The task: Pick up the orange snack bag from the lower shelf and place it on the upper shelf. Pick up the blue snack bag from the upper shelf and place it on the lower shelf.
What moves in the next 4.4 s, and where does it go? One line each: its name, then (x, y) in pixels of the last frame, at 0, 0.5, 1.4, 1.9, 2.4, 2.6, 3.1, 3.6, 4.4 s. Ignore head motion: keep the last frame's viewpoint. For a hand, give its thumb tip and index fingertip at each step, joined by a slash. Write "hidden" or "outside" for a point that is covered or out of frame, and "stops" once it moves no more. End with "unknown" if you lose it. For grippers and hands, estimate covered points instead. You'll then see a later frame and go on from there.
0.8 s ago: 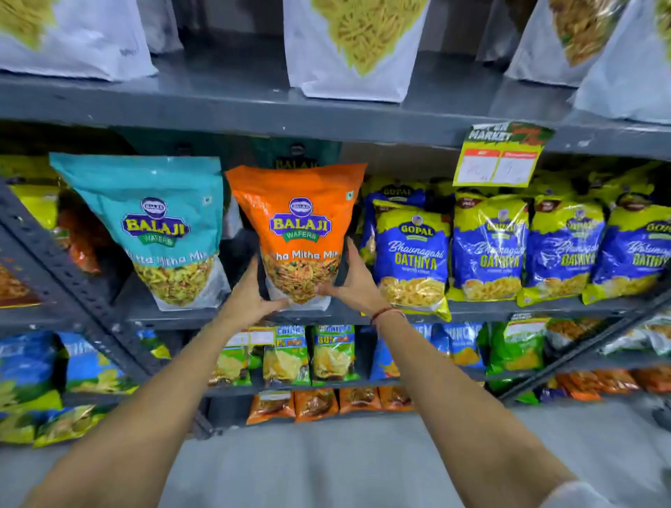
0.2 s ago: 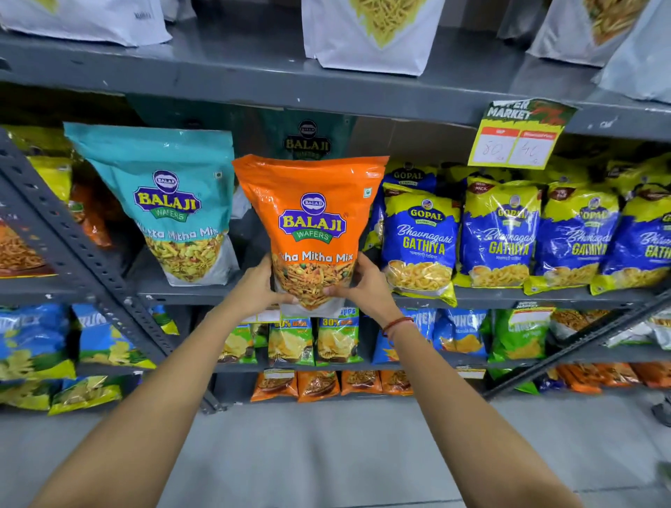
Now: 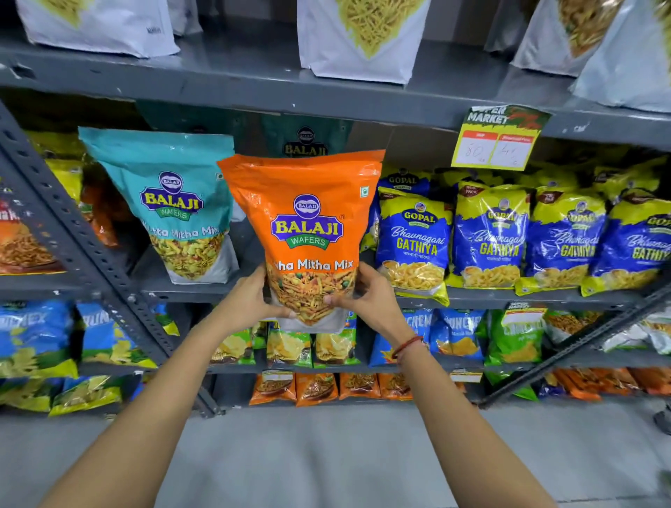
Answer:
orange Balaji snack bag: (305, 237) (441, 6) outside outside stops
teal Balaji snack bag: (634, 52) (634, 52) (634, 52) (634, 52) outside outside outside (510, 202) (328, 218)
left hand: (299, 315)/(282, 266) (395, 217)/(363, 129) (535, 45)/outside outside (661, 81)/outside outside/(651, 3) outside (435, 293)/(424, 221) (301, 284)/(284, 243)
right hand: (324, 300)/(338, 271) (452, 174)/(484, 123) outside outside outside outside outside (441, 290)/(495, 264) (307, 276)/(338, 251)

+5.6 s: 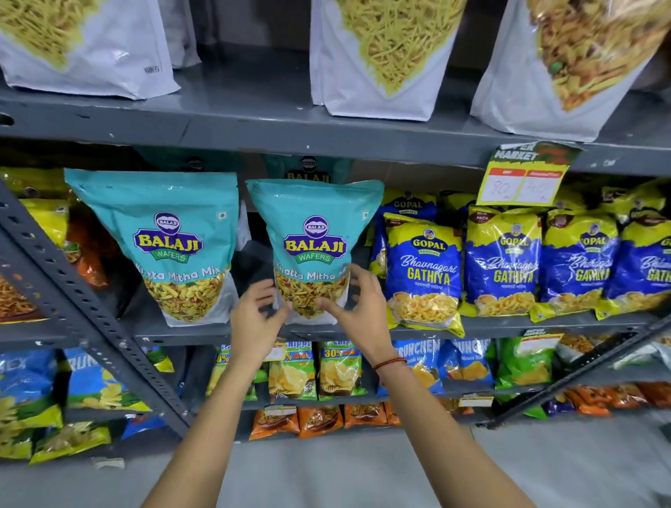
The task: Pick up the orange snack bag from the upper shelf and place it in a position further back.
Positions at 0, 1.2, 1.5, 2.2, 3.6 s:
orange Balaji snack bag: (575, 52) outside outside outside outside
teal Balaji snack bag: (312, 249) (340, 218) stops
left hand: (292, 304)/(274, 280) (556, 122)/(504, 49) (622, 114)/(575, 35) outside/(607, 73) outside/(618, 60)
right hand: (316, 296)/(343, 265) (587, 77)/(630, 39) (651, 72)/outside outside outside

